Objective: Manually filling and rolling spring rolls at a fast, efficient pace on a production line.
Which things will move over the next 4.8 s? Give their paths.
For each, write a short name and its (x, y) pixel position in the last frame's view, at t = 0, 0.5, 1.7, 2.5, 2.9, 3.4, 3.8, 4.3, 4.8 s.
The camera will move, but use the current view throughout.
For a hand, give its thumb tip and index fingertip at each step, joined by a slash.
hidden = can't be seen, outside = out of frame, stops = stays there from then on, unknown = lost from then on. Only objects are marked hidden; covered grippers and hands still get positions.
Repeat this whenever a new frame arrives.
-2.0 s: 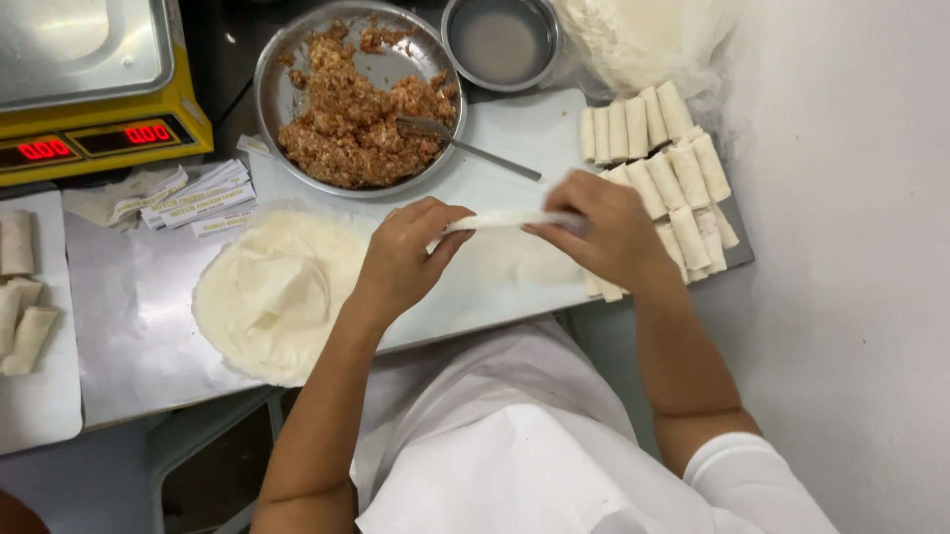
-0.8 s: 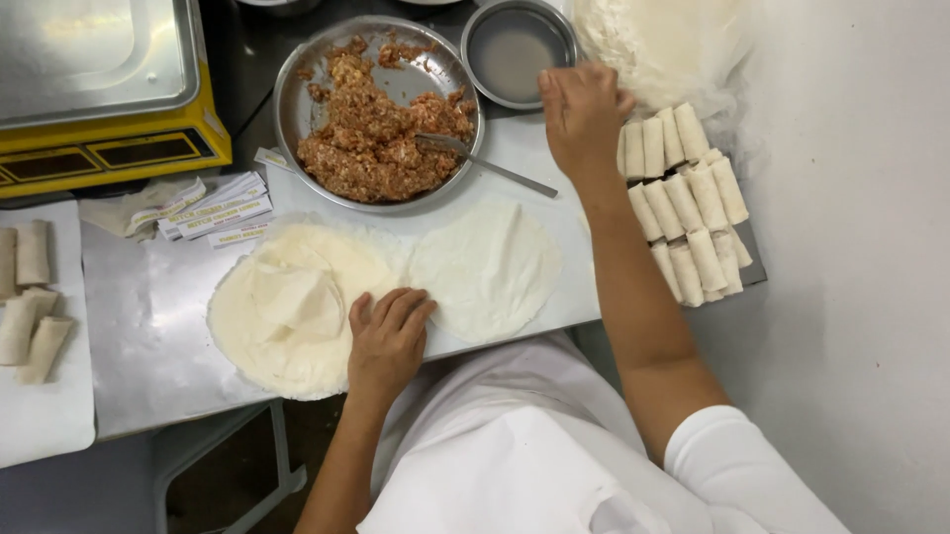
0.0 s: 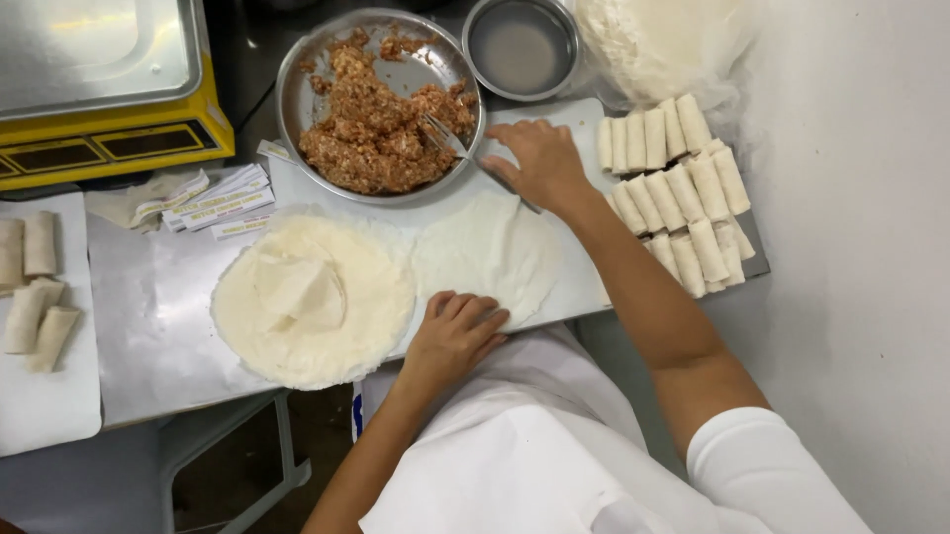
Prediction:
metal fork: (478, 160) (497, 133) (536, 229) (489, 164) stops
spring roll wrapper: (487, 261) (487, 261) (484, 261) (487, 251) (485, 256) (497, 251) (483, 249) (481, 257) (479, 284)
left hand: (505, 338)/(507, 317) (500, 330)/(503, 319) (487, 317)/(480, 282) (487, 305)/(483, 300) (460, 298)/(462, 290) (481, 304)/(489, 283) (476, 299)/(489, 279) (475, 305)/(481, 287) (468, 330)/(469, 319)
right hand: (490, 165)/(489, 140) (510, 134)/(495, 130) (563, 225)/(555, 230) (494, 301)/(480, 277) (520, 284)/(508, 274) (507, 290)/(491, 280) (500, 286)/(490, 279) (502, 306)/(489, 290) (462, 278)/(461, 220)

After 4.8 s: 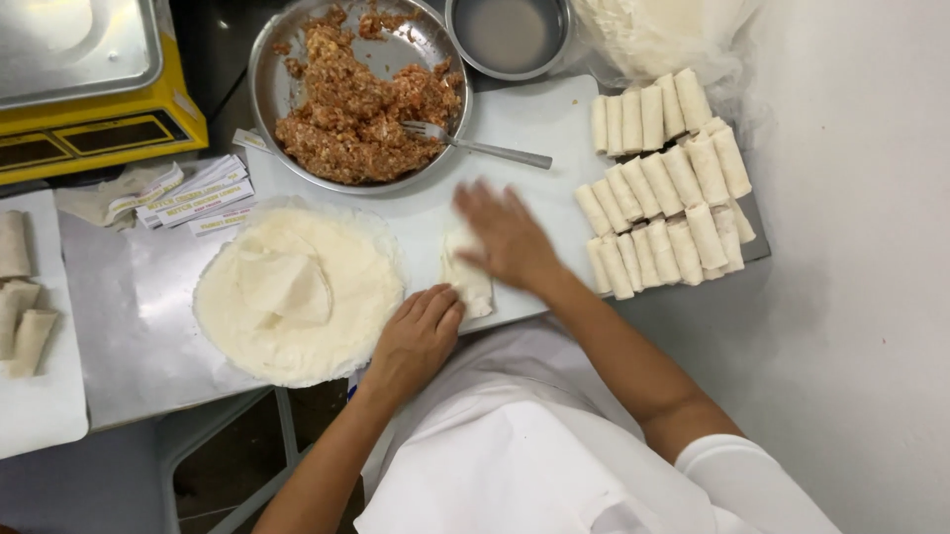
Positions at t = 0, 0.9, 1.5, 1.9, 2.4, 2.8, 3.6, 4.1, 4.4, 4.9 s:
spring roll wrapper: (468, 273) (461, 253) (465, 265) (464, 249) (467, 214) (543, 289) (632, 268) stops
spring roll wrapper: (288, 288) (288, 288) (288, 288) (288, 288) (288, 288) (288, 288) (295, 291) (433, 297) (482, 310) (482, 298)
left hand: (457, 319)/(458, 308) (458, 287)/(460, 278) (459, 275)/(461, 260) (447, 261)/(449, 246) (449, 232)/(453, 206) (515, 291)/(529, 262) (280, 303)/(277, 291) (359, 301)/(404, 252) (456, 300)/(459, 273) (475, 322)/(475, 264)
right hand: (451, 266)/(449, 206) (470, 286)/(467, 275) (466, 277)/(471, 256) (473, 259)/(471, 247) (475, 233)/(472, 202) (545, 301)/(551, 280) (547, 307)/(551, 280) (473, 270)/(462, 260) (487, 275)/(479, 261) (490, 266)/(483, 259)

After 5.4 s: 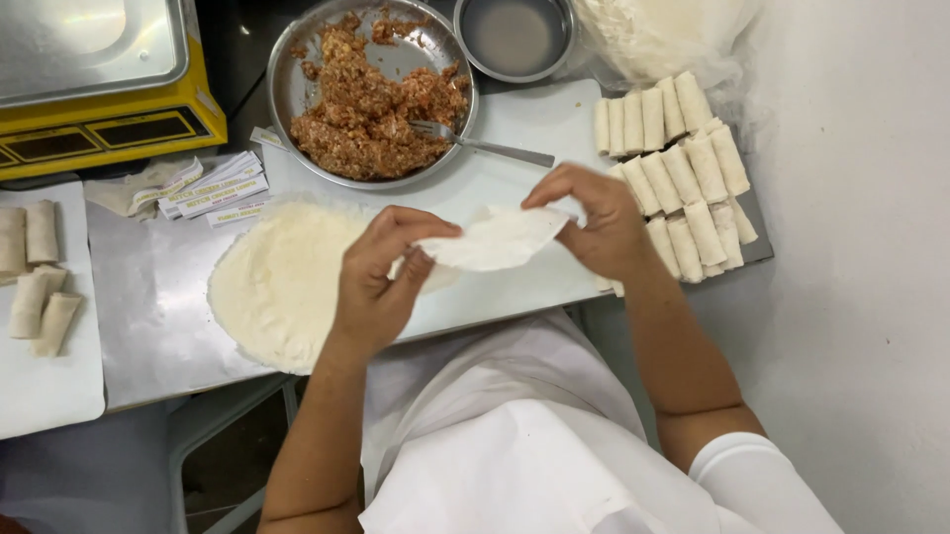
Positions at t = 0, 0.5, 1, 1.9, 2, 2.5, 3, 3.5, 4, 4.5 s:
spring roll wrapper: (493, 240) (491, 280) (495, 257) (500, 223) (488, 248) (489, 270) (488, 214) (470, 258) stops
left hand: (435, 245)/(456, 234) (466, 250)/(475, 253) (458, 249)/(463, 227) (470, 272)/(485, 268) (462, 304)/(472, 301) (464, 285)/(475, 276) (461, 262)/(478, 256) (477, 333)/(481, 316) (475, 326)/(481, 313) (480, 323)/(487, 311)
right hand: (521, 226)/(518, 207) (524, 226)/(521, 224) (532, 218)/(537, 195) (549, 287)/(527, 274) (523, 308)/(511, 301) (533, 294)/(523, 285) (545, 270)/(535, 260) (490, 204)/(497, 193) (479, 166)/(488, 147) (471, 190)/(475, 172)

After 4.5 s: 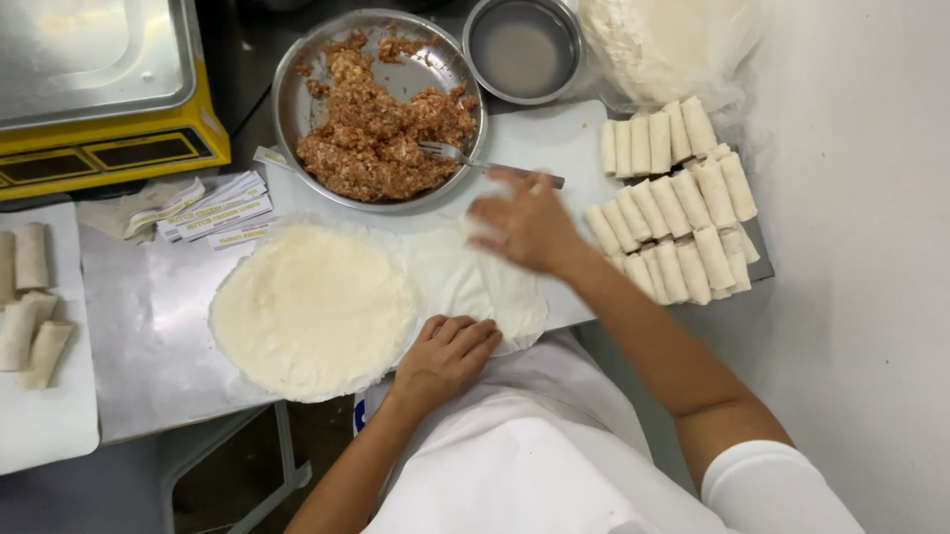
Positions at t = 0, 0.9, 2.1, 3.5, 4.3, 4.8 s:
metal fork: (490, 166) (508, 124) (539, 287) (493, 152) stops
spring roll wrapper: (475, 283) (475, 283) (475, 283) (465, 270) (475, 256) (477, 291)
left hand: (488, 348)/(495, 336) (493, 345)/(501, 334) (491, 350)/(493, 346) (440, 323)/(442, 311) (483, 303)/(491, 272) (471, 340)/(471, 330)
right hand: (477, 213)/(480, 194) (517, 132)/(509, 132) (558, 291)/(538, 288) (501, 299)/(489, 277) (489, 308)/(489, 284) (493, 332)/(482, 293)

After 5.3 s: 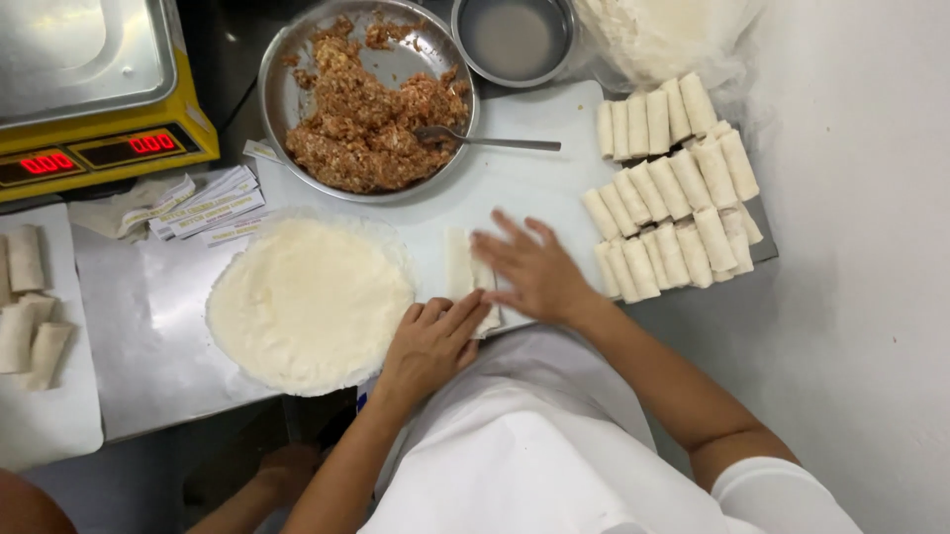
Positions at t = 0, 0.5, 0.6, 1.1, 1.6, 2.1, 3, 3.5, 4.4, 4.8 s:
spring roll wrapper: (472, 279) (471, 283) (470, 279) (471, 274) (471, 264) (471, 270) (472, 246) (468, 232) (659, 261) (661, 258)
left hand: (475, 333)/(490, 301) (476, 332)/(484, 302) (475, 332)/(483, 301) (474, 329)/(482, 300) (470, 303)/(468, 287) (468, 287)/(468, 274) (449, 240)/(448, 224) (452, 244)/(454, 218) (548, 315)/(560, 293) (385, 321)/(360, 288)
right hand: (483, 272)/(480, 219) (465, 281)/(449, 225) (452, 271)/(437, 223) (487, 306)/(478, 265) (477, 306)/(474, 292) (474, 291)/(469, 264) (480, 244)/(473, 228) (476, 244)/(475, 221) (647, 285)/(672, 266) (636, 286)/(651, 263)

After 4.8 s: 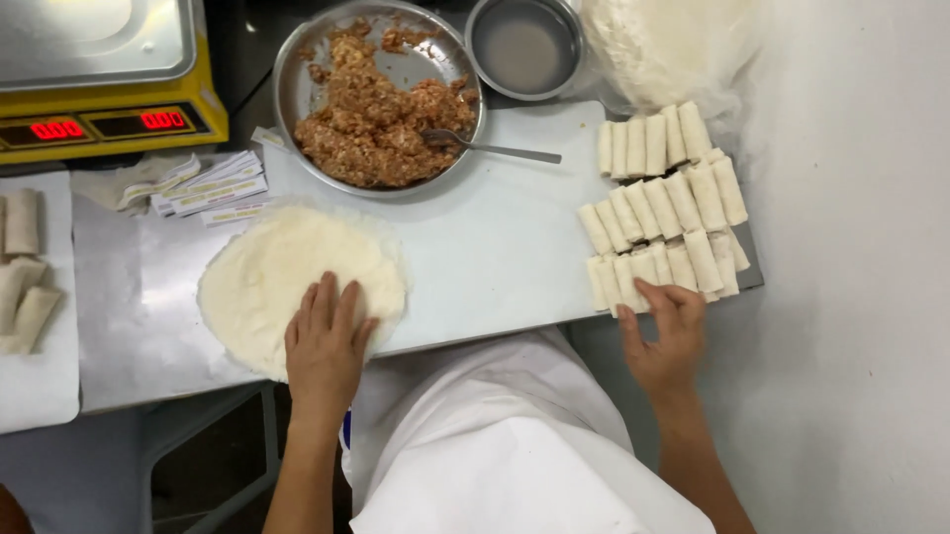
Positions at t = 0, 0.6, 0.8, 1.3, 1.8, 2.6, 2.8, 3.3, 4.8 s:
spring roll wrapper: (303, 285) (303, 285) (305, 284) (473, 284) (449, 283) (454, 289) (488, 279) (473, 317) (508, 256)
spring roll wrapper: hidden hidden hidden (468, 290) (445, 287) (443, 293) (447, 313) (451, 331) (277, 266)
left hand: (375, 320)/(353, 285) (385, 339)/(371, 321) (361, 324)/(361, 319) (396, 293)/(393, 260) (485, 322)/(473, 303) (456, 297)/(457, 293) (427, 301)/(429, 291) (437, 297)/(440, 280) (230, 275)/(197, 265)
right hand: (622, 302)/(637, 282) (467, 331)/(459, 314) (458, 335)/(447, 314) (524, 254)/(531, 223) (486, 307)/(485, 292) (483, 305)/(481, 268) (504, 270)/(502, 265) (485, 302)/(480, 265) (550, 220)/(535, 225)

